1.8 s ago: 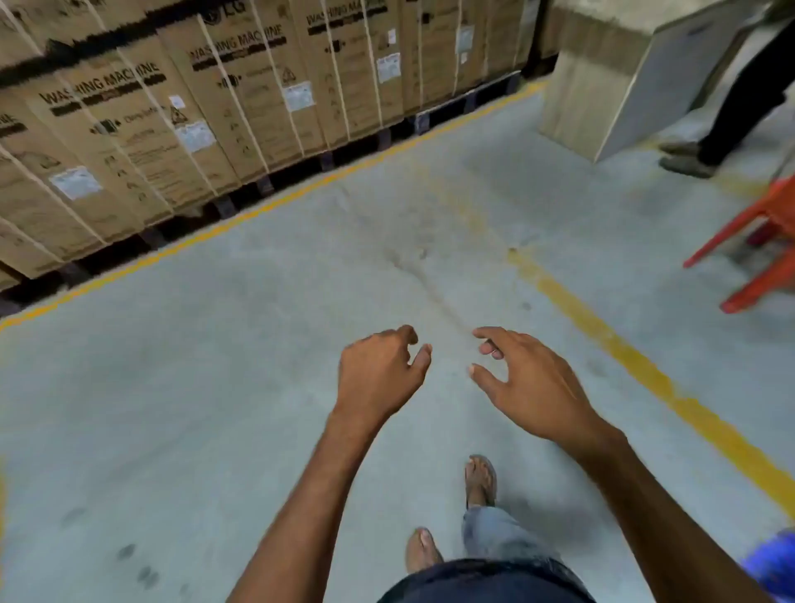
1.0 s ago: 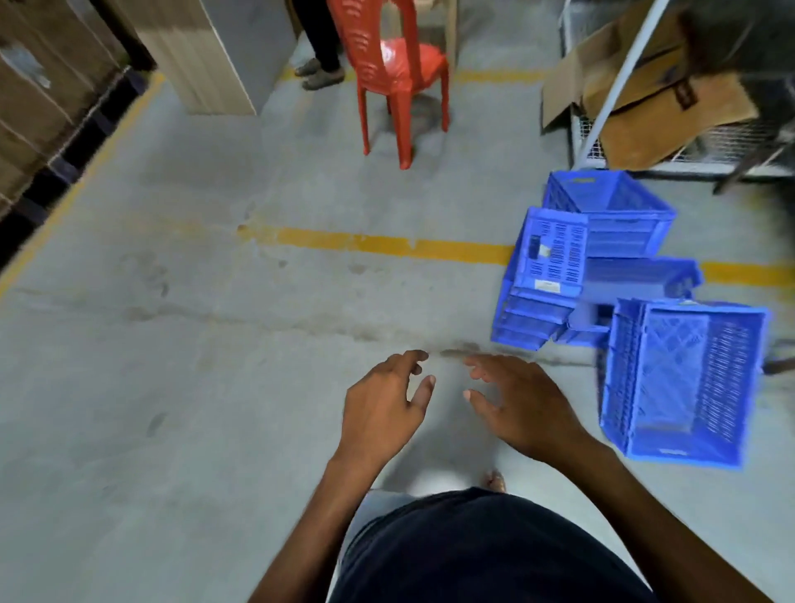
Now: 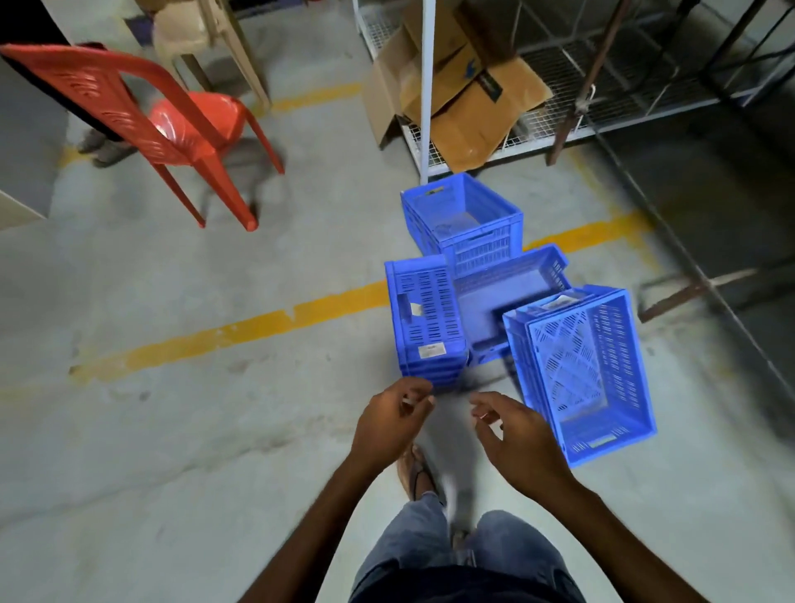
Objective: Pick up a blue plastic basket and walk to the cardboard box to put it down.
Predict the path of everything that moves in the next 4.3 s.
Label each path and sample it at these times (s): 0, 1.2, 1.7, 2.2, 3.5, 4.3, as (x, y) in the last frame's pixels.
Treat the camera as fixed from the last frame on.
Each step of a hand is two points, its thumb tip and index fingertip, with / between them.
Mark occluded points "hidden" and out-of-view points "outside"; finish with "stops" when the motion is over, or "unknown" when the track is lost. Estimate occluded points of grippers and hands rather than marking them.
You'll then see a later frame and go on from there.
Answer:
blue plastic basket with solid bottom: (426, 321) (449, 316) (451, 314) (424, 325) (370, 290) (271, 287)
left hand: (431, 397)/(430, 389) (405, 333)/(394, 332) unknown
right hand: (477, 421)/(470, 403) (391, 324)/(396, 306) (368, 326)/(396, 305) (367, 298)/(369, 300) (337, 264)/(338, 259) (243, 268)/(235, 255)

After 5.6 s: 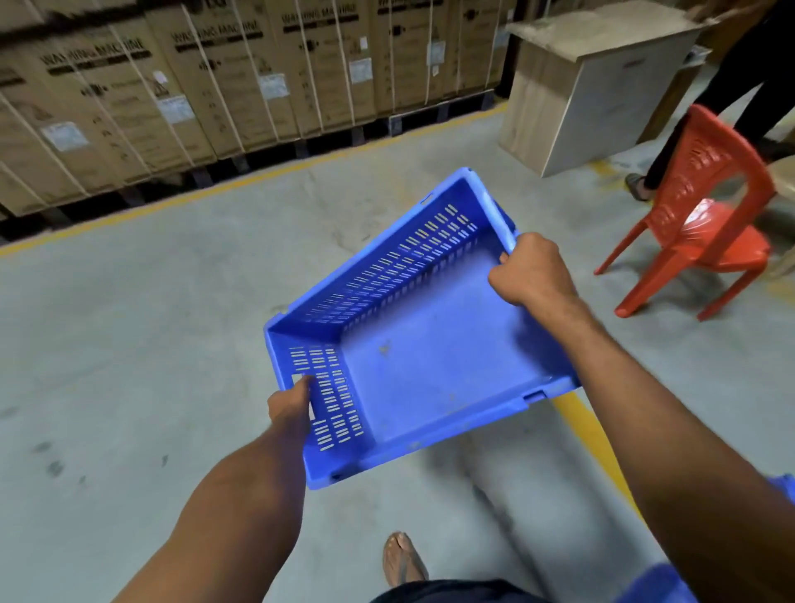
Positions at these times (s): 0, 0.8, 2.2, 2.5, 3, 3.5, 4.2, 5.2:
blue plastic basket with solid bottom: (422, 336) (325, 290) (228, 132) (228, 133) (231, 169) (249, 182) stops
left hand: (316, 380)/(311, 393) (209, 281)/(202, 278) (154, 137)/(156, 142) (160, 139)/(162, 140) (180, 176)/(178, 178) (206, 186)/(204, 187) (210, 185)/(208, 187) (213, 188)/(206, 188)
right hand: (508, 266)/(512, 261) (409, 238)/(411, 230) (272, 108)/(276, 111) (269, 113)/(273, 115) (267, 150)/(272, 150) (279, 164)/(284, 163) stops

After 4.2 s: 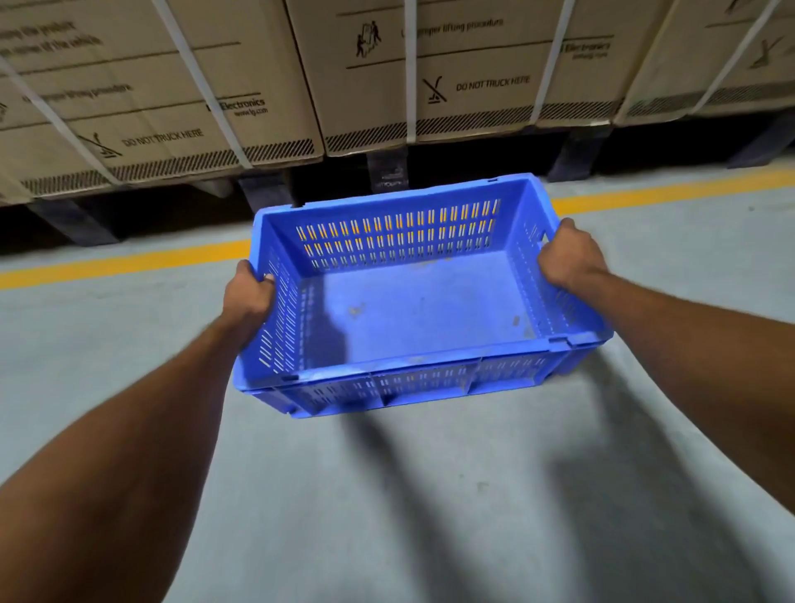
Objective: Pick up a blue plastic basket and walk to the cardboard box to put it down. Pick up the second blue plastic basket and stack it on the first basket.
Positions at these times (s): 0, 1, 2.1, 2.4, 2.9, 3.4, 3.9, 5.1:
left hand: (267, 273)/(258, 280) (273, 292)/(250, 284) unknown

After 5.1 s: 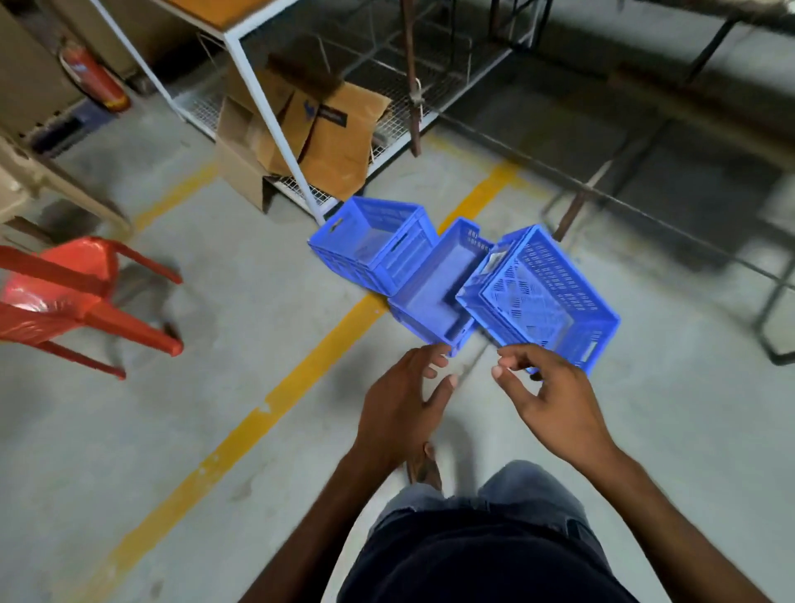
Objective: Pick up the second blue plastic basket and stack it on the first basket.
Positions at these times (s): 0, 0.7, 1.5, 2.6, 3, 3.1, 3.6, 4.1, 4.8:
blue plastic basket with lattice bottom: (539, 302) (539, 302) (540, 294) (572, 290) (572, 289) (574, 287) (577, 287) (547, 297) (522, 315)
left hand: (456, 371)/(450, 341) (522, 262)/(518, 258) (500, 278)/(506, 282) (612, 233)/(597, 257) (623, 263)/(596, 262) (625, 262)/(601, 263) (605, 264)/(600, 259) (546, 256)/(544, 254) (517, 255)/(505, 260)
right hand: (500, 364)/(504, 353) (540, 262)/(541, 260) (507, 272)/(504, 282) (569, 278)/(569, 289) unknown

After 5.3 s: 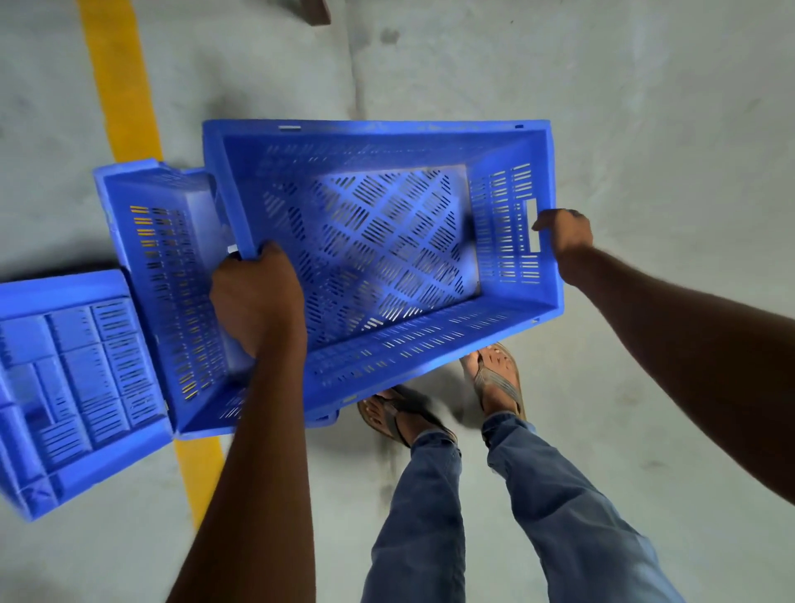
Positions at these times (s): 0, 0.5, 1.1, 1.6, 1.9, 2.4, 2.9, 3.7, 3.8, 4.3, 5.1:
blue plastic basket with lattice bottom: (388, 255) (390, 251) (356, 242) outside hidden hidden hidden outside outside outside outside
left hand: (256, 247)/(253, 260) (254, 236)/(260, 252) outside outside unknown
right hand: (534, 229)/(534, 221) (535, 224)/(538, 226) (665, 220)/(693, 224) outside unknown

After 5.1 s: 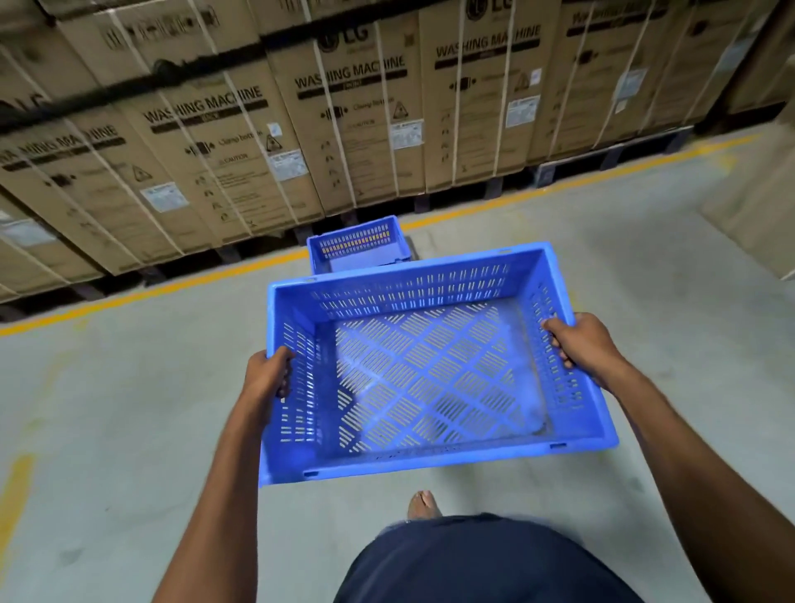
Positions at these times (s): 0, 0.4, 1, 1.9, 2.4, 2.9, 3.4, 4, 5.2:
blue plastic basket with lattice bottom: (432, 367) (388, 277) (365, 240) (353, 227) (354, 227) (351, 225) (353, 229) (353, 230) (351, 220)
left hand: (290, 352)/(279, 359) (281, 269)/(275, 272) (283, 244)/(281, 247) (301, 233)/(300, 238) (301, 231)/(296, 231) (354, 232)/(344, 242) (347, 247)/(343, 244) (346, 250)/(343, 248) (345, 248)/(345, 239)
right hand: (543, 318)/(548, 333) (470, 237)/(474, 244) (423, 204)/(430, 212) (394, 205)/(399, 202) (396, 208)/(398, 202) (365, 227)/(370, 232) (374, 239)/(380, 235) (374, 242)/(379, 237) (378, 236)/(372, 229)

